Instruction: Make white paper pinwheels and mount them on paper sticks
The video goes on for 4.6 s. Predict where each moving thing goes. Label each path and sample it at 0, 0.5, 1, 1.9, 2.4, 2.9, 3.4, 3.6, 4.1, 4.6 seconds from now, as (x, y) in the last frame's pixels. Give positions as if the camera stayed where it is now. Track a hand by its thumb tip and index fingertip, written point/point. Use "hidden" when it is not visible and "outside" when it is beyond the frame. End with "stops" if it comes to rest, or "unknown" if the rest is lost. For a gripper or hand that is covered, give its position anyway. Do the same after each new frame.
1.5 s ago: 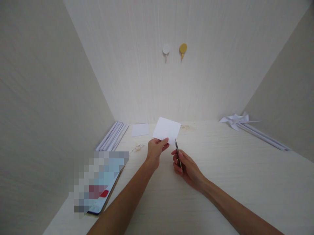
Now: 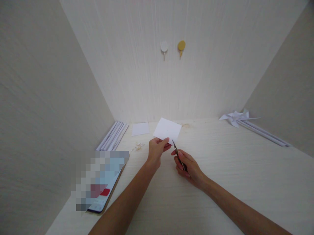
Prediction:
left hand: (169, 138)/(167, 142) (170, 138)/(168, 142) (170, 138)/(168, 141) (168, 135)/(167, 135) (170, 137)/(168, 137) (171, 138)/(170, 138) (171, 139)/(170, 138) (172, 139)/(170, 139) stops

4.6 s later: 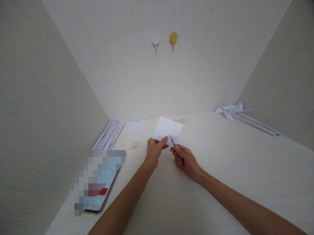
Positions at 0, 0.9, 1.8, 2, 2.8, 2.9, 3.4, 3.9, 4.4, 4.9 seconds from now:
white paper square: (168, 131) (168, 130) (167, 133) (166, 132) (163, 125) stops
left hand: (170, 137)/(168, 136) (170, 137)/(169, 136) (161, 133)/(160, 135) (160, 134)/(153, 142) (166, 134)/(165, 137) stops

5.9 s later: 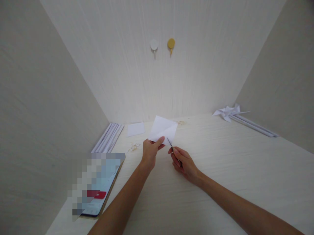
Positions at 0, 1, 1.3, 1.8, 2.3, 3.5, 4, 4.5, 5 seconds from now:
white paper square: (163, 131) (165, 133) (165, 133) (166, 133) (167, 133) (154, 129) (155, 126) (164, 128) (157, 128)
left hand: (166, 137)/(164, 135) (168, 139)/(166, 137) (168, 140)/(166, 137) (168, 140)/(166, 138) (169, 140)/(167, 139) (148, 133)/(150, 137) (156, 135)/(155, 140) (163, 136)/(159, 145) (164, 136)/(165, 141)

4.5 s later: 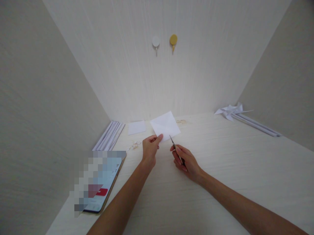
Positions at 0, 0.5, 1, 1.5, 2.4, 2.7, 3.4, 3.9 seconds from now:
white paper square: (165, 126) (158, 126) (160, 127) stops
left hand: (164, 135)/(161, 143) (165, 134)/(166, 140) (167, 135)/(168, 143) stops

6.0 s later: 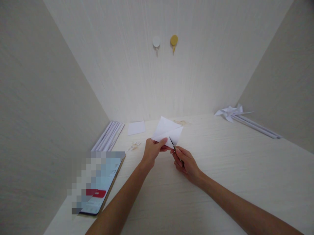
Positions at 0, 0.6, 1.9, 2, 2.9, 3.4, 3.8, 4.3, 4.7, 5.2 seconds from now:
white paper square: (168, 132) (169, 132) (158, 132) (150, 123) (159, 128) (160, 127) (160, 128) (160, 128) stops
left hand: (168, 138)/(169, 142) (169, 140)/(170, 145) (153, 136)/(147, 142) (150, 134)/(149, 137) (165, 136)/(166, 138) (165, 136)/(167, 139) (165, 136)/(166, 138) (165, 136)/(166, 138) (166, 137)/(166, 139) (166, 134)/(168, 140)

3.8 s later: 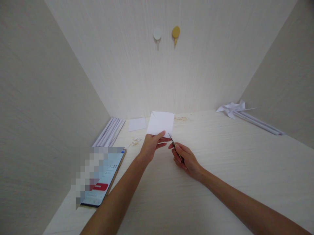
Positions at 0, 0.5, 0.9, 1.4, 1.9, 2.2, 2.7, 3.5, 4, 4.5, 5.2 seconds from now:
white paper square: (161, 124) (161, 124) (162, 124) (163, 123) (163, 123) (163, 124) (168, 126) (169, 129) (167, 126) (164, 137) (159, 141)
small metal scissors: (176, 148) (176, 148) (176, 147) (176, 148) (175, 148) (176, 147) (177, 146) (177, 146) (177, 149) (181, 144) (177, 147)
left hand: (166, 132)/(167, 134) (166, 132)/(167, 134) (167, 133)/(167, 135) (167, 130)/(169, 136) (166, 130)/(168, 136) (166, 132)/(168, 136) (170, 135)/(173, 142) (172, 138)/(171, 146) (169, 134)/(169, 142) (167, 145)/(168, 155) (166, 146)/(165, 149)
right hand: (175, 144)/(171, 149) (175, 144)/(172, 149) (175, 144)/(172, 149) (175, 144)/(172, 149) (175, 144)/(172, 149) (176, 144)/(172, 149) (176, 143)/(176, 151) (176, 143)/(176, 151) (175, 144)/(173, 149) (172, 146)/(174, 150) (169, 150)/(172, 158)

